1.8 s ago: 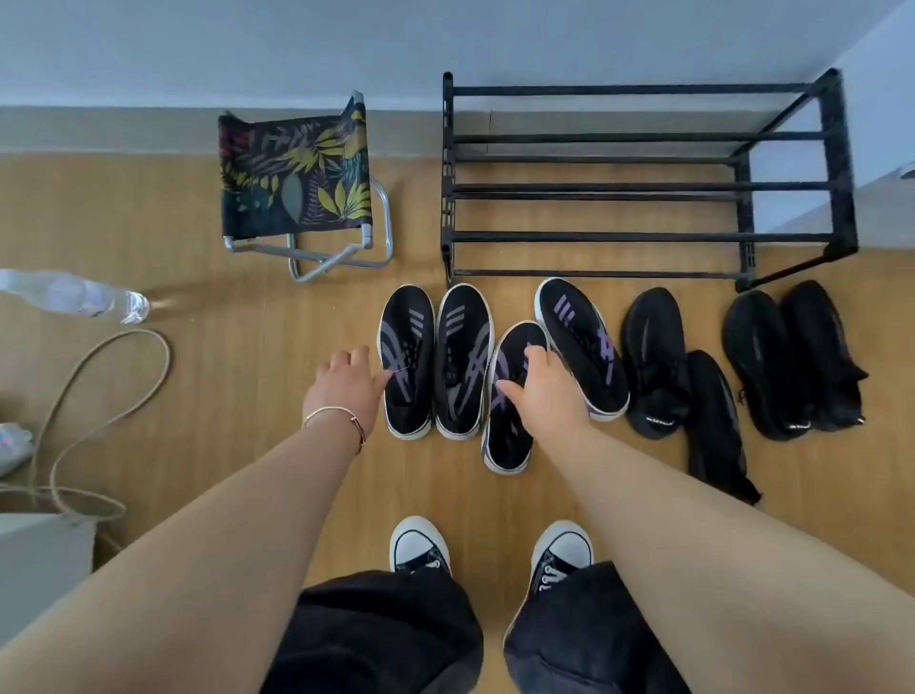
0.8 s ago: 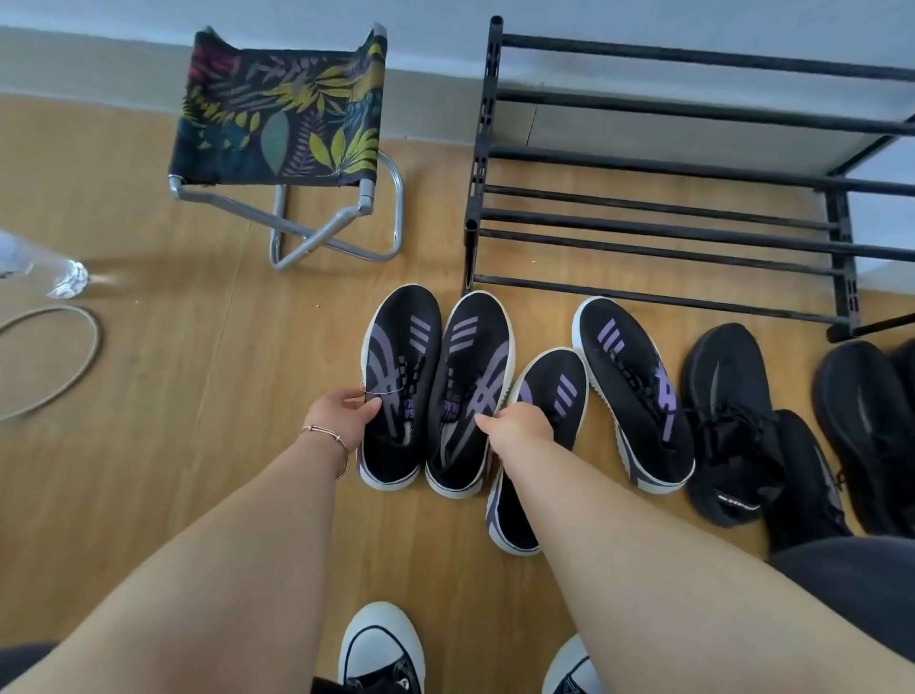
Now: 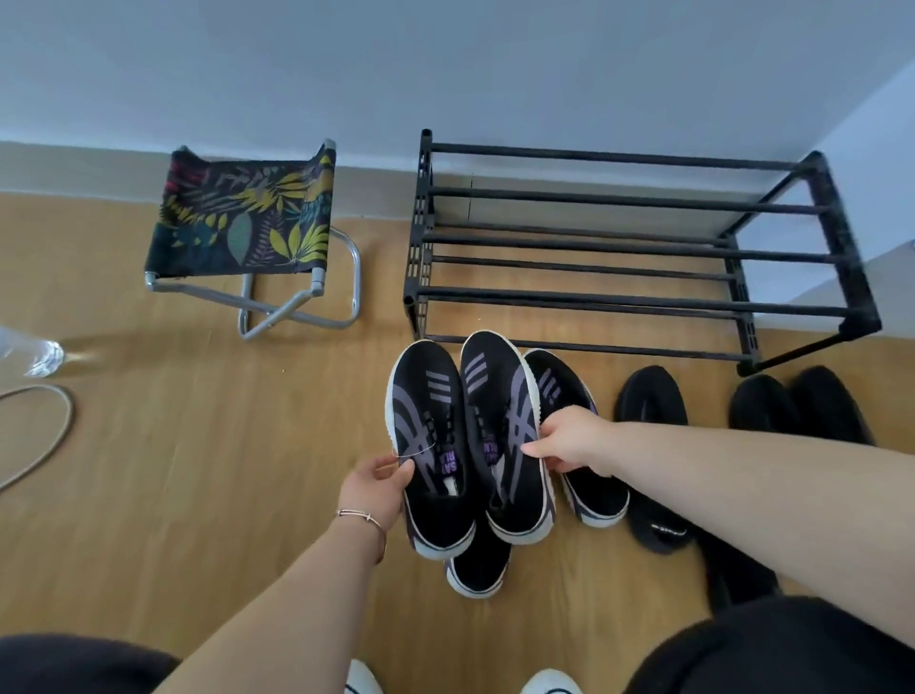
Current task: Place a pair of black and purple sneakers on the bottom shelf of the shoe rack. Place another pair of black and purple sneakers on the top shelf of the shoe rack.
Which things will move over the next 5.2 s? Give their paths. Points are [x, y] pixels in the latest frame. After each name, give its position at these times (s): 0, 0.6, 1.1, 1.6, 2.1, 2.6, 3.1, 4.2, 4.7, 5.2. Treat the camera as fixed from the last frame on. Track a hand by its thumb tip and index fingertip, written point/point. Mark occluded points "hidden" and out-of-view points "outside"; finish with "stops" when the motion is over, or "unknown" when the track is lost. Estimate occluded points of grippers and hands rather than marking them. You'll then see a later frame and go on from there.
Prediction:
black and purple sneaker: [430, 446] [485, 370] [491, 368] [498, 367] [495, 308] [488, 290] [494, 286] [516, 311] stops
black and purple sneaker: [506, 435] [551, 383] [553, 382] [554, 380] [548, 313] [538, 289] [540, 286] [553, 290] stops
black and purple sneaker: [482, 551] [482, 551] [482, 551] [482, 551] [482, 551] [482, 551] [482, 551] [482, 551] [497, 497] [495, 491]
black and purple sneaker: [579, 434] [579, 434] [579, 434] [579, 434] [579, 434] [579, 434] [579, 434] [579, 434] [559, 452] [558, 453]
left hand: [411, 465]/[400, 461] [452, 380]/[444, 375] [454, 432]/[449, 425] [455, 434]/[446, 425] [458, 358]/[450, 354] [450, 338]/[440, 340] [444, 333]/[437, 339] [467, 501]/[453, 460] [475, 531]/[452, 515] [465, 527]/[457, 516]
right hand: [523, 448]/[529, 449] [557, 399]/[555, 399] [557, 443]/[566, 430] [544, 442]/[559, 424] [557, 359]/[566, 343] [545, 334]/[555, 328] [549, 333]/[557, 326] [596, 461]/[609, 429] [584, 480]/[587, 460] [565, 500]/[577, 475]

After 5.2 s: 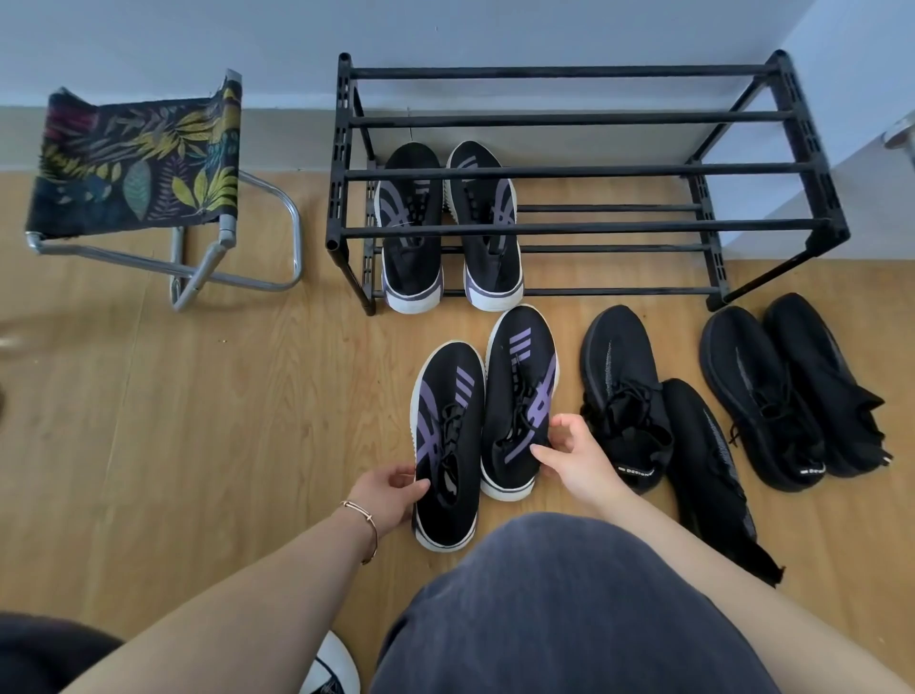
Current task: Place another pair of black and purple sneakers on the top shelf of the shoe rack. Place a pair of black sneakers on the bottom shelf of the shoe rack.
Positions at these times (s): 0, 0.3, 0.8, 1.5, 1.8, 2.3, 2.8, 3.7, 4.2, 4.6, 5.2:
black and purple sneaker: [448, 444] [459, 438] [478, 360] [445, 286] [423, 200] [408, 141] [405, 136] [404, 147] stops
black and purple sneaker: [518, 401] [544, 407] [591, 358] [561, 276] [529, 180] [504, 131] [501, 133] [491, 129] stops
left hand: [427, 485]/[420, 475] [428, 478]/[428, 469] [441, 412]/[448, 400] [410, 352]/[418, 341] [390, 254]/[392, 249] [380, 173]/[387, 180] [373, 149]/[373, 156] [389, 135]/[380, 83] [578, 153]/[568, 65] [698, 258]/[694, 186] [639, 393]/[628, 348]
right hand: [529, 449]/[541, 423] [551, 464]/[559, 437] [598, 436]/[602, 403] [584, 367]/[588, 328] [562, 261]/[564, 229] [540, 172]/[543, 145] [535, 168]/[538, 143] [549, 182]/[583, 141] [712, 183]/[784, 90] [823, 283]/[878, 214] [761, 449]/[789, 421]

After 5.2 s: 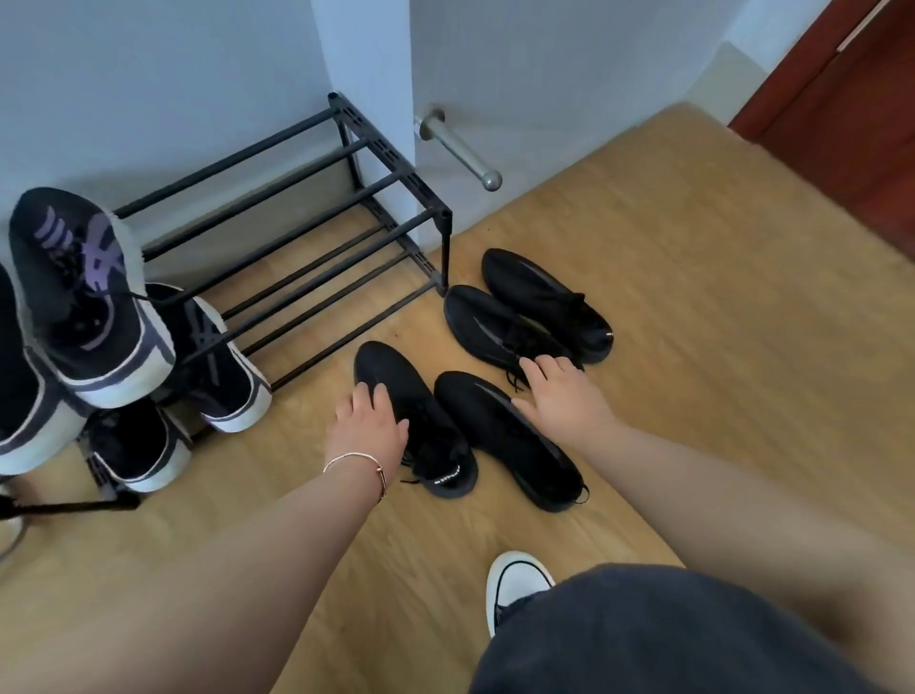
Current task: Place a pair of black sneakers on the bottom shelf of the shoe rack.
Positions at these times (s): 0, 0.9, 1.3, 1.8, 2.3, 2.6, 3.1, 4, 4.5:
black knit sneaker: [417, 418] [412, 412] [415, 405] [415, 425] [401, 423] [373, 388] [341, 353] [340, 352] [329, 326]
black knit sneaker: [509, 439] [494, 445] [493, 444] [484, 424] [467, 412] [435, 370] [401, 327] [398, 326] [385, 301]
left hand: [403, 416]/[377, 383] [389, 414]/[383, 425] [397, 409]/[394, 423] [393, 431]/[392, 439] [378, 433]/[382, 440] [349, 398]/[355, 405] [314, 353]/[326, 369] [358, 404]/[355, 408] [335, 374]/[344, 376]
right hand: [515, 395]/[526, 357] [505, 427]/[523, 432] [506, 418]/[515, 432] [503, 397]/[508, 411] [490, 385]/[494, 398] [451, 341]/[462, 361] [417, 299]/[427, 317] [431, 356]/[442, 353] [417, 314]/[415, 328]

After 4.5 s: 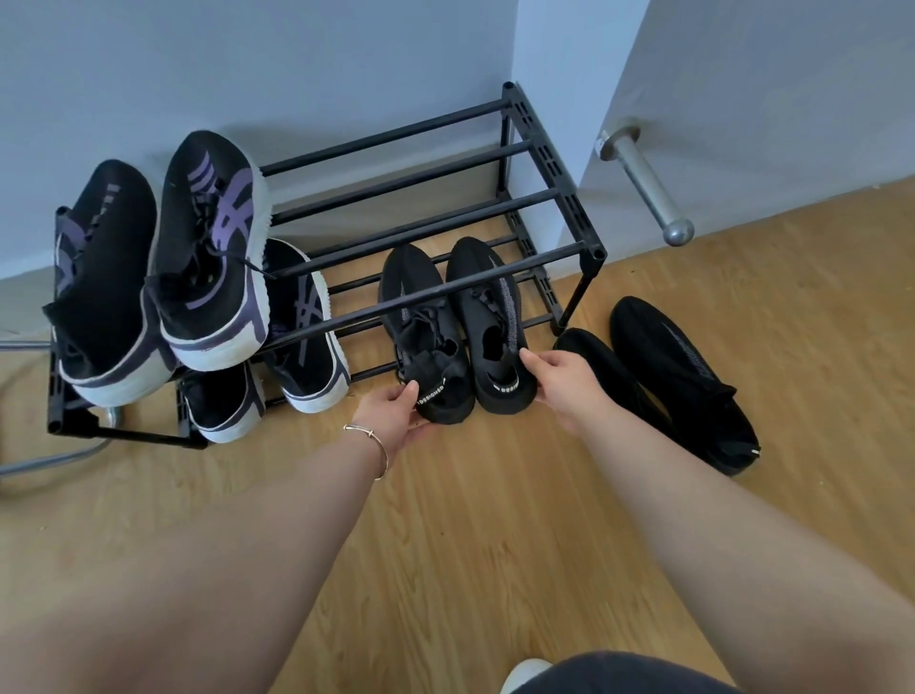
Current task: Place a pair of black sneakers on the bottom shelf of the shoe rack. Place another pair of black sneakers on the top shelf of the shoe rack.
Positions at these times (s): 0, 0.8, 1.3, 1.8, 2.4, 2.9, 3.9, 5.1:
black knit sneaker: [425, 333] [423, 308] [415, 288] [415, 287] [422, 307] stops
black knit sneaker: [490, 325] [485, 292] [476, 264] [477, 265] [489, 286] stops
black knit sneaker: [612, 379] [612, 379] [612, 379] [612, 379] [612, 379] [612, 379] [707, 415] [744, 465]
black knit sneaker: [685, 384] [685, 384] [685, 384] [685, 384] [685, 384] [685, 384] [676, 376] [683, 443]
left hand: [415, 388]/[423, 392] [414, 364]/[411, 360] [404, 352]/[406, 339] [409, 367]/[397, 343] [462, 399]/[440, 348] [519, 442]/[505, 374] [607, 423]/[588, 443] [592, 447]/[569, 427]
right hand: [521, 351]/[514, 364] [524, 346]/[530, 342] [521, 333]/[514, 316] [511, 335]/[512, 317] [518, 392]/[528, 347] [616, 466]/[636, 410] [729, 374]/[717, 390] [706, 473]/[708, 476]

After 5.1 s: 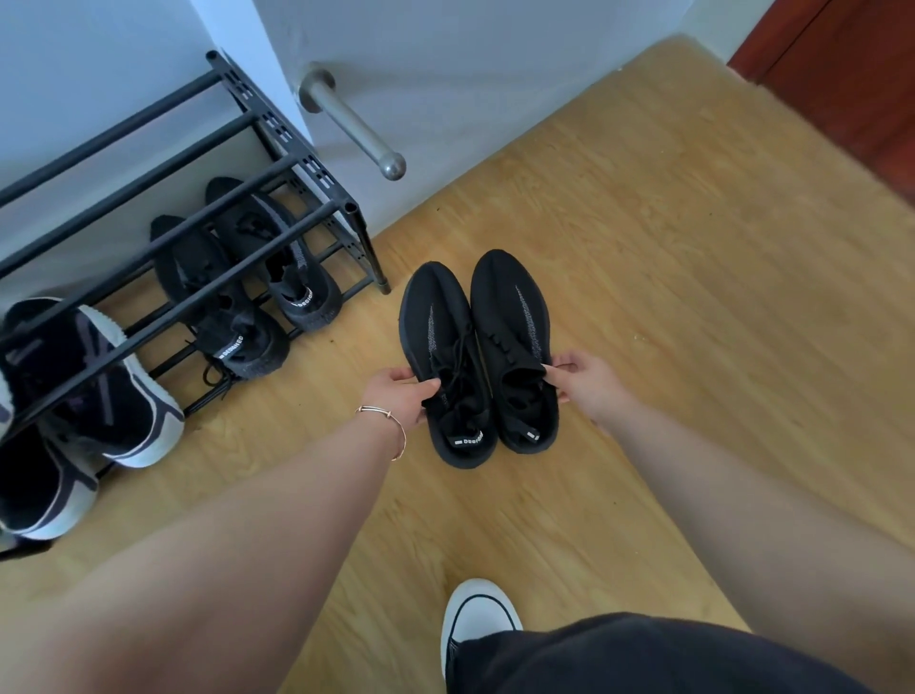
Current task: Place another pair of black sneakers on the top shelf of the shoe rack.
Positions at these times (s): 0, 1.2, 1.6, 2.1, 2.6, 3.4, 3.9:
black knit sneaker: [446, 363] [132, 348] [97, 324] [54, 304] [50, 303] outside outside
black knit sneaker: [515, 351] [279, 274] [235, 256] [219, 237] [216, 238] [154, 180] [136, 177]
left hand: [436, 386]/[415, 375] [167, 373]/[168, 362] [118, 337]/[113, 338] [73, 328]/[70, 325] [173, 388]/[160, 389] [110, 313]/[101, 322] [112, 318]/[97, 322]
right hand: [537, 369]/[544, 369] [313, 290]/[337, 278] [256, 246]/[270, 252] [242, 224]/[259, 232] [288, 314]/[311, 290] [218, 237]/[258, 222] [214, 240]/[245, 220]

